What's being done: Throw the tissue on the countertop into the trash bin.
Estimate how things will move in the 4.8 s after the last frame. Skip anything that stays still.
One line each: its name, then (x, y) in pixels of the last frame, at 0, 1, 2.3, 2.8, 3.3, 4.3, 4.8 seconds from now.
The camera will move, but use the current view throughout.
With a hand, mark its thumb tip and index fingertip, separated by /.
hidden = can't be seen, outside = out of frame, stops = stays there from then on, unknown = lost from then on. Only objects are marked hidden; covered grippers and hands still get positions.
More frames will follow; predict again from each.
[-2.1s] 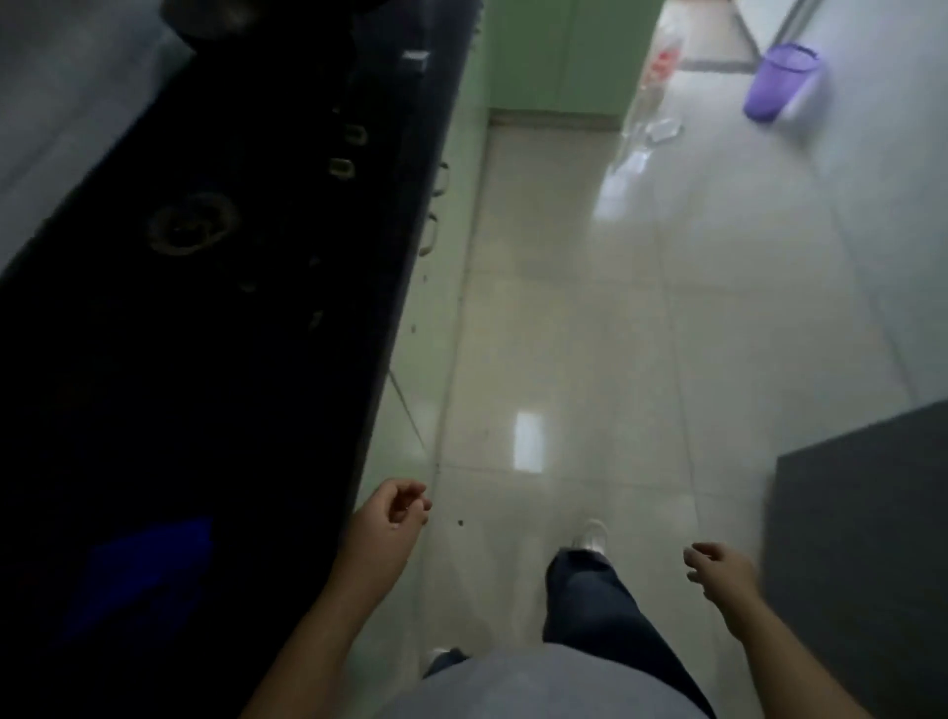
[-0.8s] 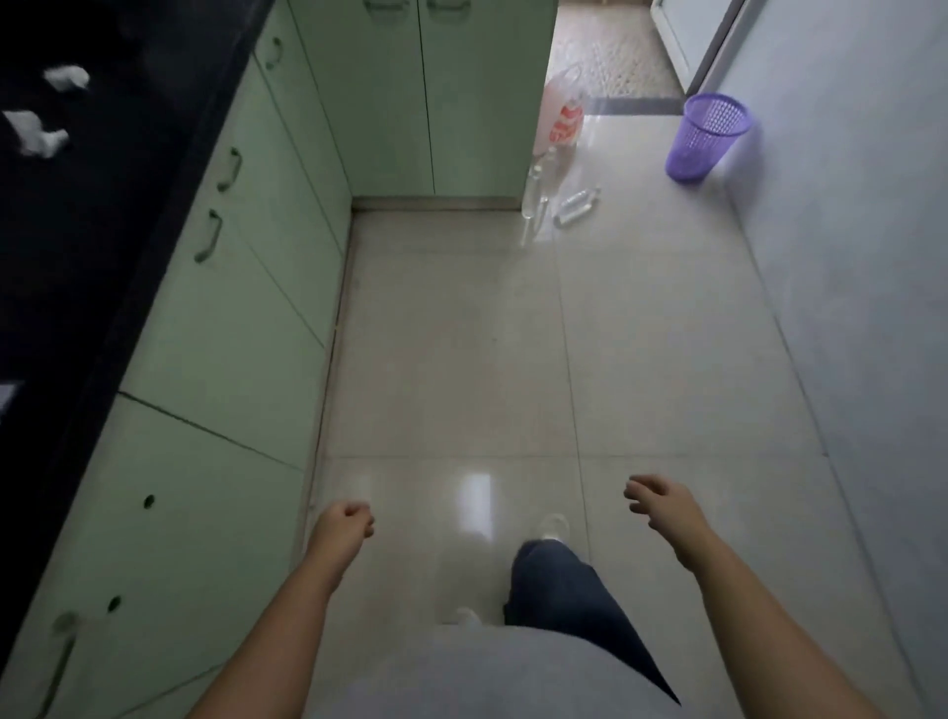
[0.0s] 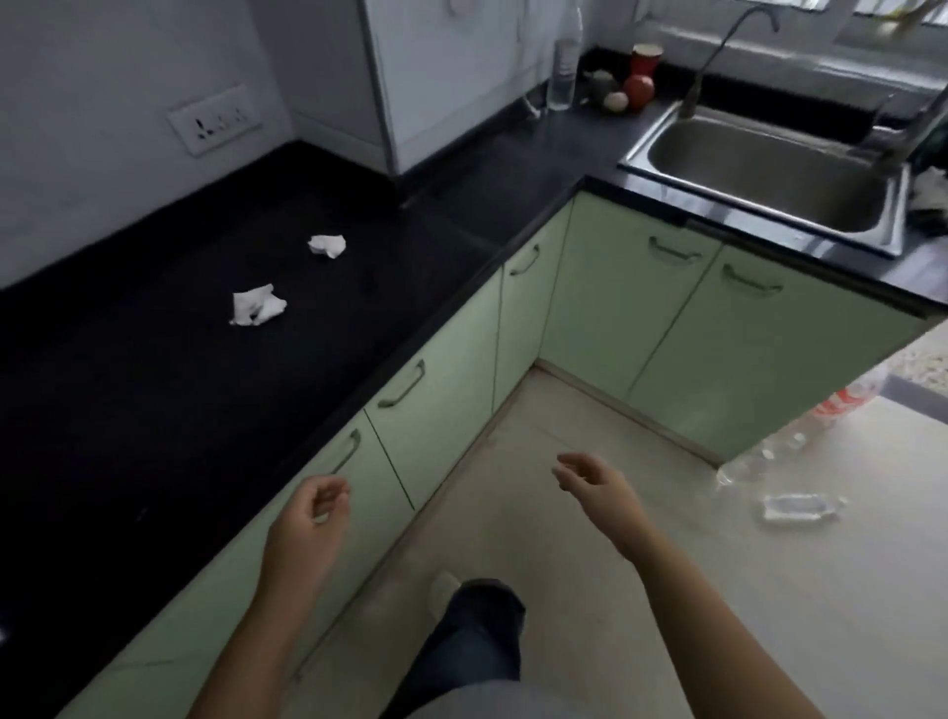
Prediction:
larger crumpled white tissue: (258, 305) (273, 323) (463, 326) (820, 553) (875, 544) outside outside
smaller crumpled white tissue: (327, 245) (321, 240) (665, 434) outside outside outside outside
left hand: (344, 492)/(353, 481) (249, 298)/(248, 296) (448, 280)/(447, 275) (947, 548)/(933, 537) outside outside outside
right hand: (554, 469)/(555, 461) (319, 243)/(314, 235) (666, 431)/(662, 430) outside outside outside outside

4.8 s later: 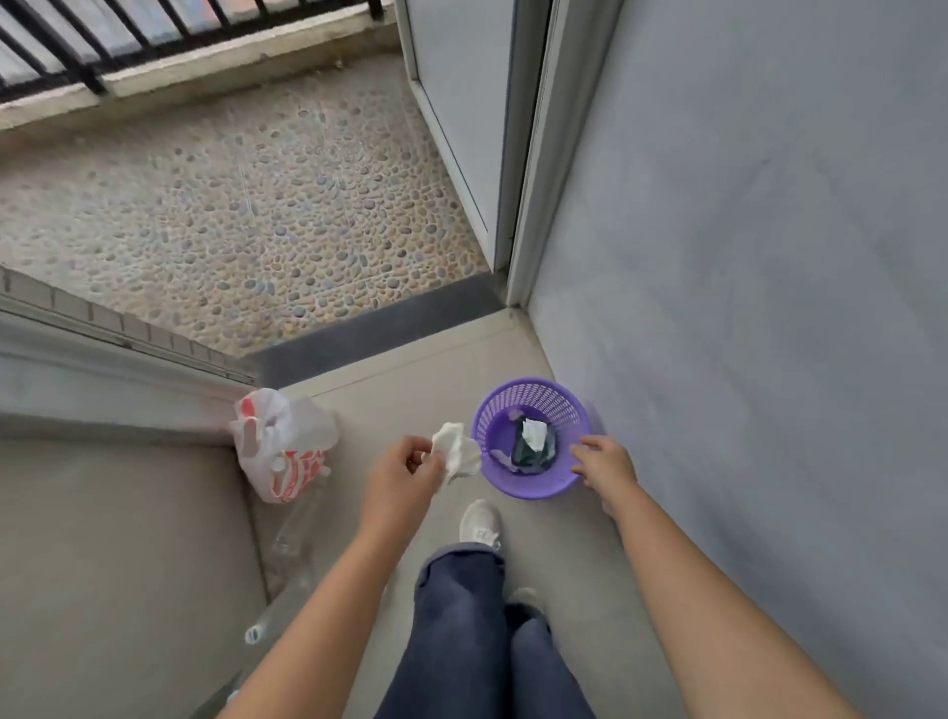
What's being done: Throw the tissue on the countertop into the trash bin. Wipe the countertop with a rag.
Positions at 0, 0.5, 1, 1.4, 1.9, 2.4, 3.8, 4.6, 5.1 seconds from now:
larger crumpled white tissue: (456, 451) (506, 440) (508, 425) (508, 425) hidden hidden hidden hidden hidden
left hand: (438, 452)/(441, 453) (517, 408)/(510, 408) (431, 474)/(436, 478) outside outside outside unknown
right hand: (574, 451)/(574, 442) (641, 454)/(642, 448) (606, 505)/(610, 494) (576, 625)/(569, 609) outside outside unknown

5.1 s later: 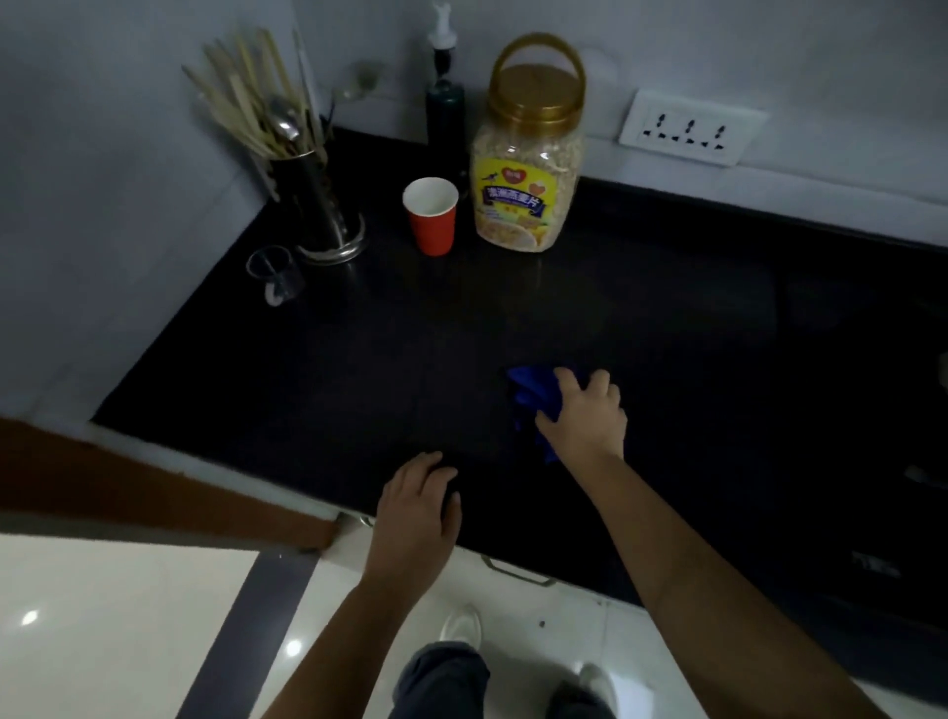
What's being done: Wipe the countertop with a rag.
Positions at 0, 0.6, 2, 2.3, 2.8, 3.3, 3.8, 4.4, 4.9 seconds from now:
blue rag: (544, 400) outside hidden hidden hidden outside outside outside outside
left hand: (454, 497)/(454, 489) (741, 608)/(755, 591) outside outside outside outside outside outside outside
right hand: (538, 408)/(563, 364) outside unknown

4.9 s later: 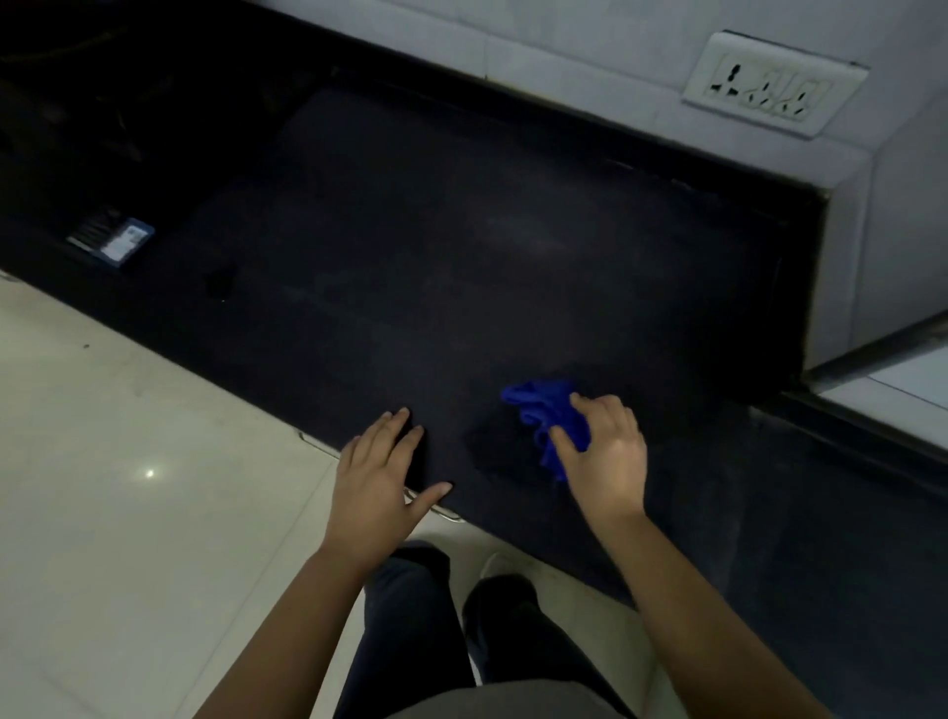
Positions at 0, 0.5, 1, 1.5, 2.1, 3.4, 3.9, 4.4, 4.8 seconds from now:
blue rag: (550, 420) (524, 442) (570, 444) (557, 452) (434, 424) (604, 366) (647, 333) (674, 308) (573, 293)
left hand: (450, 479)/(414, 437) (473, 483)/(428, 424) (470, 470)/(425, 433) (447, 465)/(425, 435) (352, 413)/(361, 391) (347, 408)/(361, 390) (411, 362)/(413, 348) (450, 347)/(450, 326) (444, 339)/(446, 330)
right hand: (553, 434)/(572, 402) (535, 463)/(550, 425) (582, 467)/(602, 427) (565, 474)/(592, 447) (419, 449)/(461, 435) (601, 380)/(646, 366) (646, 340)/(689, 323) (680, 314)/(720, 298) (583, 299)/(605, 284)

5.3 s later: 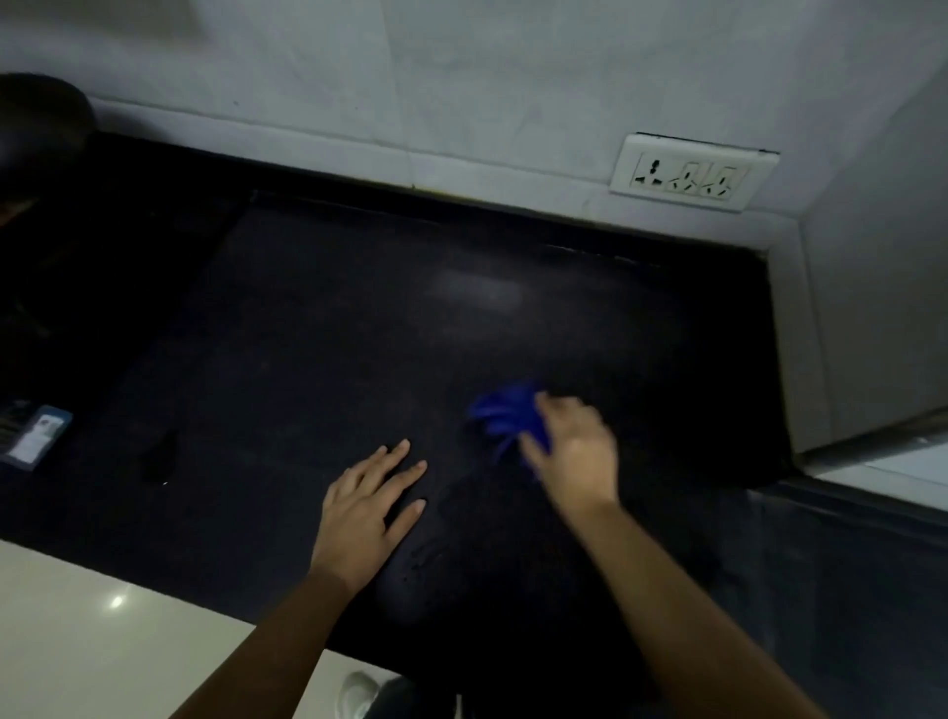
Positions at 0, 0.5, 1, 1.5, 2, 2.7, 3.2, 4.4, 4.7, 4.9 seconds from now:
blue rag: (511, 420) (527, 505) (399, 570) (331, 529) (92, 464) (176, 435) (178, 401) (404, 309) (272, 300) (389, 288)
left hand: (421, 490)/(421, 463) (416, 505)/(421, 465) (292, 604)/(305, 562) (109, 613)/(135, 579) (66, 540)/(96, 533) (93, 519)/(106, 506) (94, 520)/(107, 507) (188, 361)/(204, 356) (196, 358)/(219, 348) (196, 356)/(220, 346)
right hand: (526, 442)/(543, 407) (534, 532)/(561, 501) (380, 621)/(432, 577) (323, 558)/(371, 515) (104, 500)/(120, 451) (187, 450)/(203, 419) (190, 405)/(206, 379) (397, 331)/(430, 308) (275, 320)/(300, 288) (384, 306)/(414, 282)

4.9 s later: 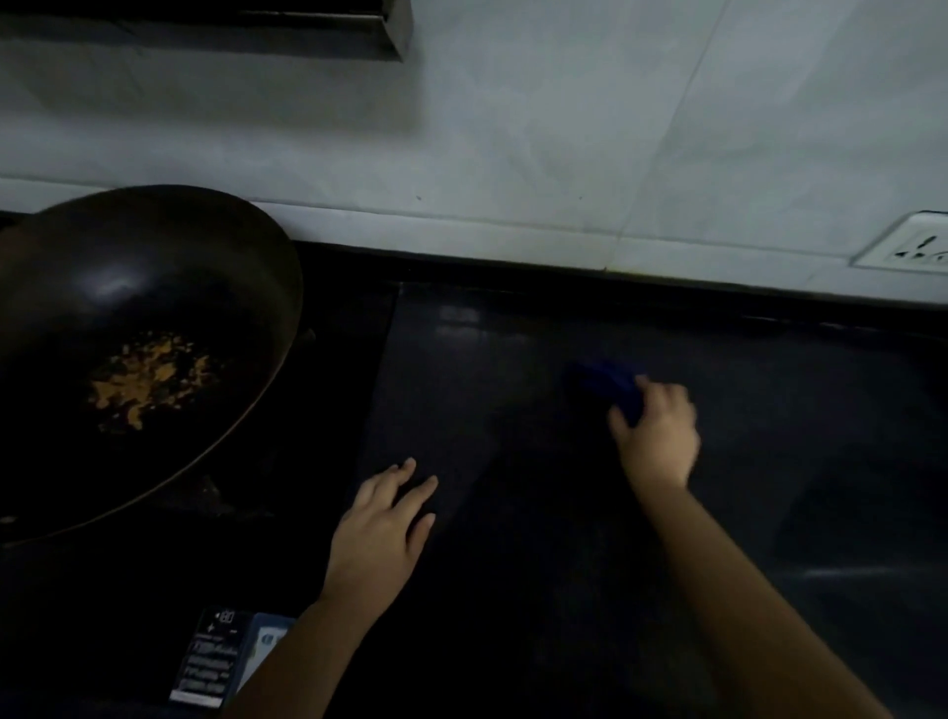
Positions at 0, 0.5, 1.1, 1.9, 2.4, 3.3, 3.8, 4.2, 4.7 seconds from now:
blue rag: (610, 390) (555, 388) (660, 484) (441, 466) (398, 479) (618, 602) (666, 650) (560, 697) (443, 696)
left hand: (432, 512)/(432, 486) (431, 511)/(433, 485) (427, 518)/(430, 478) (350, 649)/(352, 633) (343, 662)/(350, 642) outside outside outside outside
right hand: (613, 412)/(641, 380) (569, 408)/(590, 371) (657, 522)/(692, 488) (452, 491)/(476, 439) (416, 504)/(432, 453) (618, 644)/(658, 596) (667, 701)/(705, 651) outside/(596, 699) outside/(471, 698)

